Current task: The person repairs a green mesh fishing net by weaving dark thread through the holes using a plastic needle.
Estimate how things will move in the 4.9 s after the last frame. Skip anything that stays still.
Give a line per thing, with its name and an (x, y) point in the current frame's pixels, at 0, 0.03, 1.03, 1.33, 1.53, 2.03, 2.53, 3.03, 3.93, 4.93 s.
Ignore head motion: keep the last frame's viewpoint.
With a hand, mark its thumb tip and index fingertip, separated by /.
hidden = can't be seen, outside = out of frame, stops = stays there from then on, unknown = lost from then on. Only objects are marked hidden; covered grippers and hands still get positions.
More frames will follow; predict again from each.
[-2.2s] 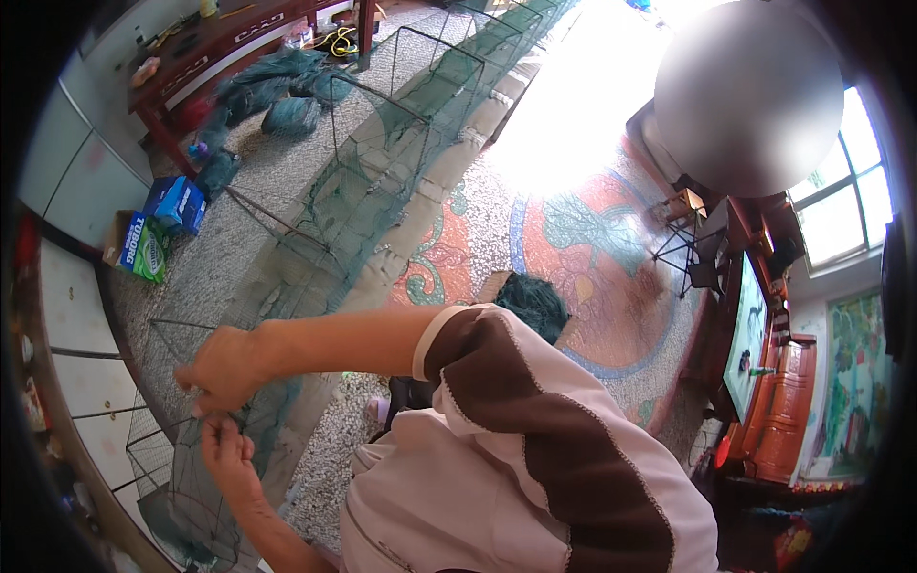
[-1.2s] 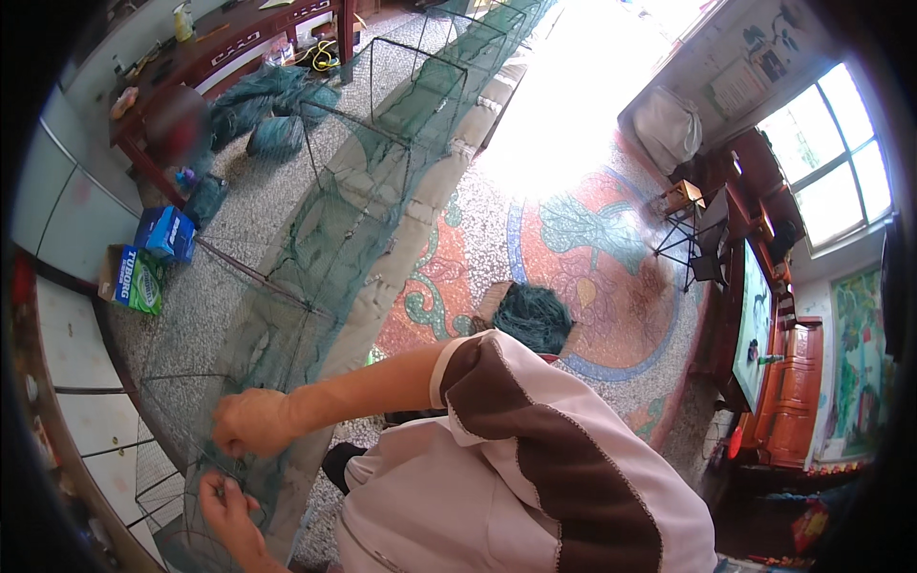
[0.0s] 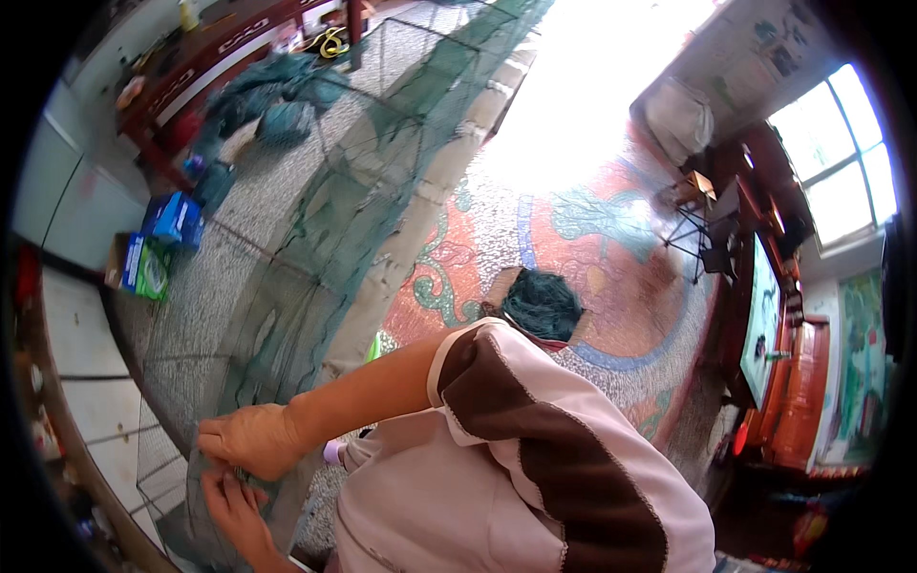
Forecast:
netting needle with dark thread: hidden hidden (240, 508) outside (131, 445) (202, 410) (241, 391) (247, 393) (225, 444) (174, 424)
left hand: (226, 460)/(227, 449) (227, 460)/(227, 450) (229, 473)/(214, 456) (256, 487)/(238, 468) (265, 472)/(252, 462) (234, 467)/(243, 461) (199, 452)/(213, 448) (211, 438)/(224, 438) (207, 451)/(213, 444) (239, 435)/(231, 423)
right hand: (244, 463)/(225, 448) (246, 460)/(227, 445) (241, 497)/(227, 497) (244, 567)/(225, 554) (152, 477)/(149, 472) (131, 376)/(127, 375) (242, 390)/(236, 391) (249, 396)/(240, 395) (232, 437)/(227, 438) (98, 340)/(101, 372)

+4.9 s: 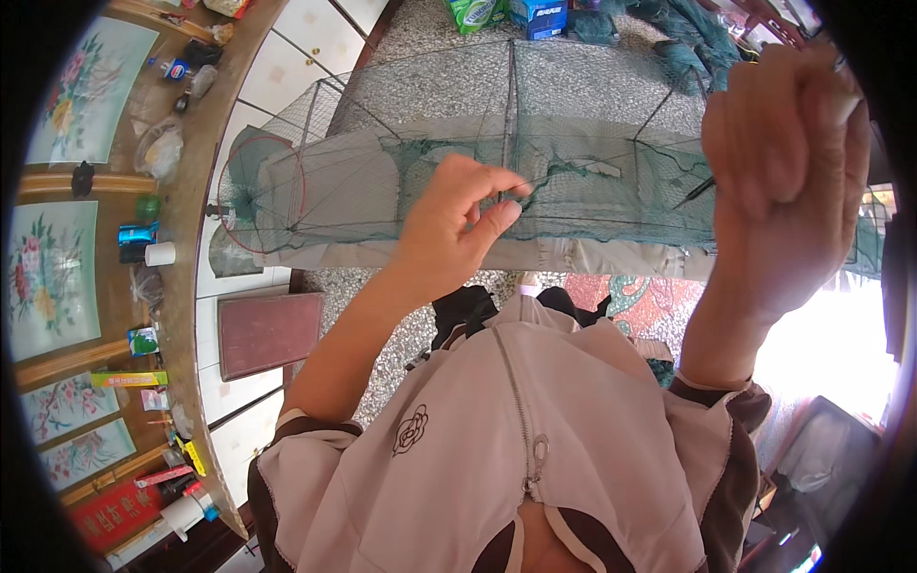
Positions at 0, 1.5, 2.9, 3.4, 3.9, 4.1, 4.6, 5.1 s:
netting needle with dark thread: (702, 188) (555, 170) (737, 112) (665, 110) (607, 113) (588, 116) (564, 153) (556, 153)
left hand: (504, 202)/(514, 187) (467, 156)/(465, 171) (492, 155)/(488, 164) (502, 184)/(505, 148) (470, 116)/(474, 131) (439, 96)/(447, 111) (460, 114)/(465, 127) (472, 131)/(471, 144)
right hand: (828, 112)/(795, 96) (551, 172)/(547, 165) unknown

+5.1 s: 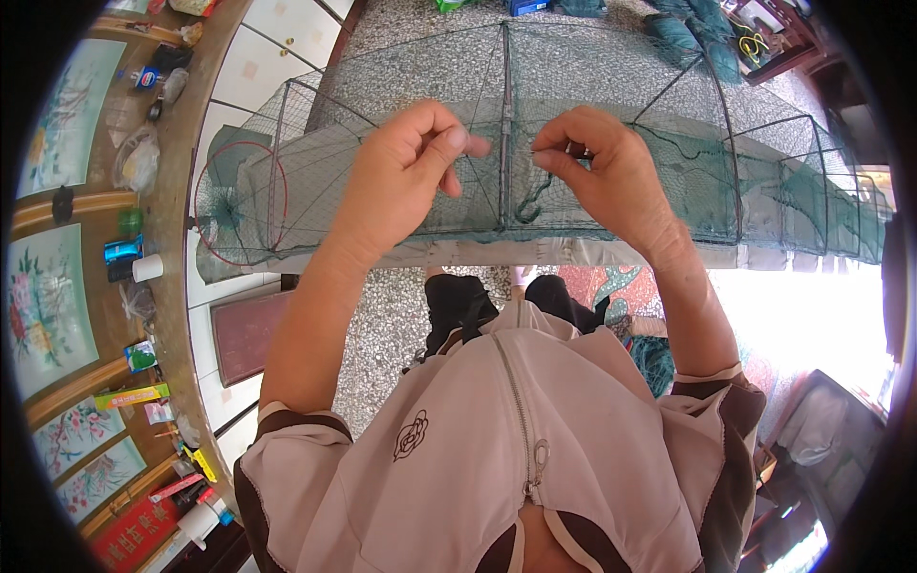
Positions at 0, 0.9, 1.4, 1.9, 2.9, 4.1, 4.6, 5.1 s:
netting needle with dark thread: (562, 150) (420, 200) hidden hidden (567, 141) (579, 0) (731, 57) (787, 98)
left hand: (467, 130)/(467, 145) (468, 139)/(470, 133) (502, 158)/(506, 142) (488, 126)/(498, 132) (463, 116)/(466, 133) (477, 125)/(481, 128) (520, 151)/(530, 131) (495, 116)/(500, 129)
right hand: (549, 155)/(549, 149) (436, 206)/(448, 178) unknown

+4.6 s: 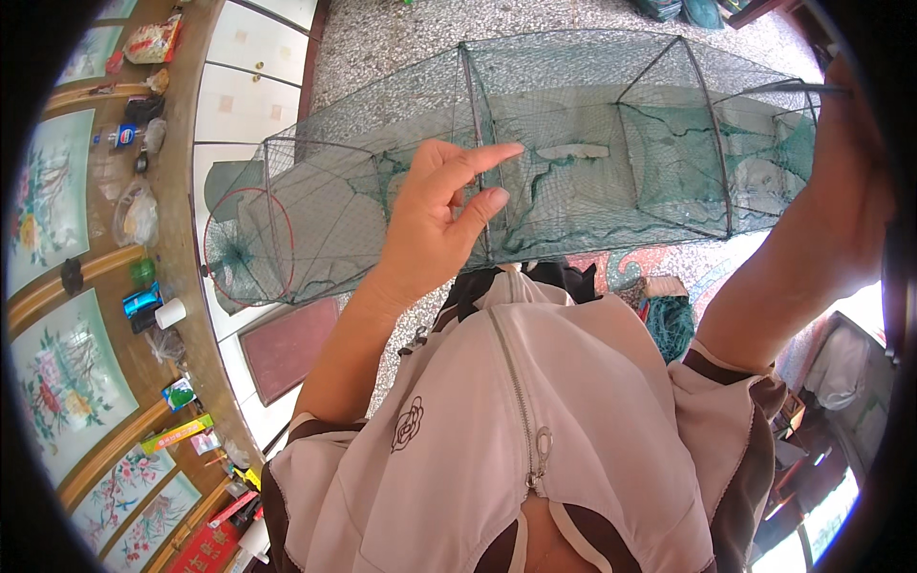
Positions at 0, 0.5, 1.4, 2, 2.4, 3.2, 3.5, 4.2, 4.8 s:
netting needle with dark thread: (707, 81) (775, 92) (523, 145) (443, 158) (495, 127) (734, 140) (574, 103) (531, 128) (476, 131)
left hand: (497, 187)/(503, 165) (466, 160)/(474, 169) (437, 149)/(443, 160) (409, 141)/(418, 149) (466, 157)/(456, 152) (483, 163)/(483, 154) (419, 110)/(429, 121) (429, 123)/(433, 132) (409, 123)/(414, 134)

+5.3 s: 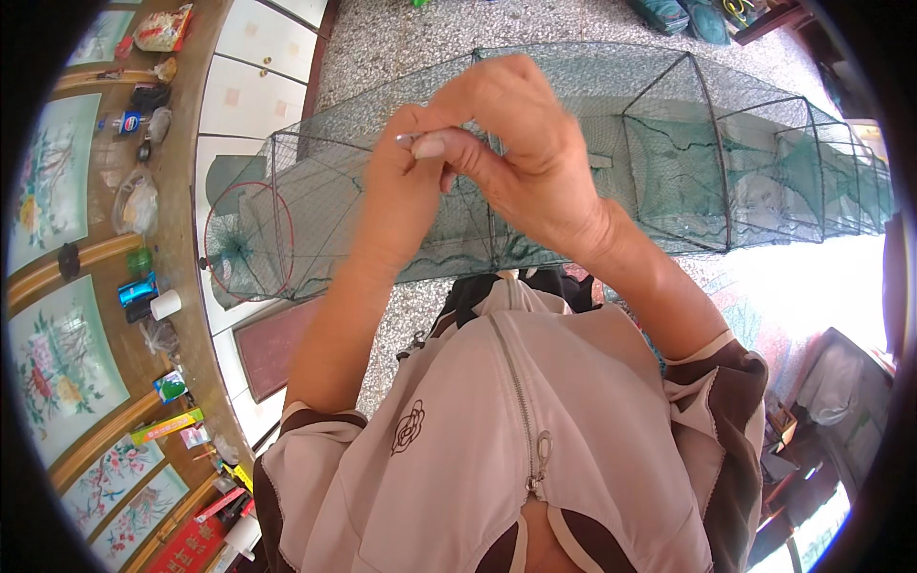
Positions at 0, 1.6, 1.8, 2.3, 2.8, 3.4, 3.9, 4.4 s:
netting needle with dark thread: (418, 138) hidden (554, 112) (542, 120) (453, 127) (779, 23) (661, 38) (574, 68)
left hand: (454, 136)/(452, 143) (424, 90)/(436, 99) (425, 92)/(432, 102) (448, 112)/(450, 125) (418, 104)/(422, 114) (498, 123)/(486, 120) (496, 126)/(502, 117) (419, 65)/(433, 74)
right hand: (432, 136)/(432, 123) (657, 71)/(643, 56) (565, 116)/(551, 111) (529, 126)/(521, 119) (466, 126)/(471, 113) (742, 27)/(740, 19) (799, 38)/(796, 36) (562, 74)/(560, 66)

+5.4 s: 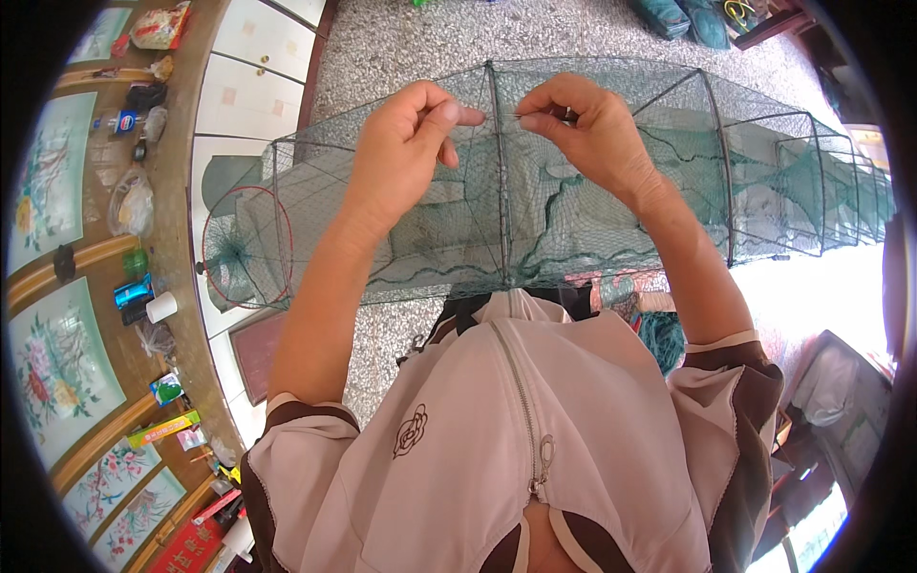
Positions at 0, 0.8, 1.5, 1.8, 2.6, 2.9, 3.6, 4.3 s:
netting needle with dark thread: (545, 115) (375, 150) hidden hidden (561, 96) (549, 99) (464, 99) hidden
left hand: (455, 104)/(457, 122) (458, 101)/(461, 104) (506, 135)/(514, 102) (500, 110)/(504, 107) (453, 77)/(464, 88) (458, 83)/(465, 94) (415, 79)/(428, 87) (492, 103)/(483, 91)
right hand: (527, 118)/(526, 109) (414, 143)/(414, 125) unknown

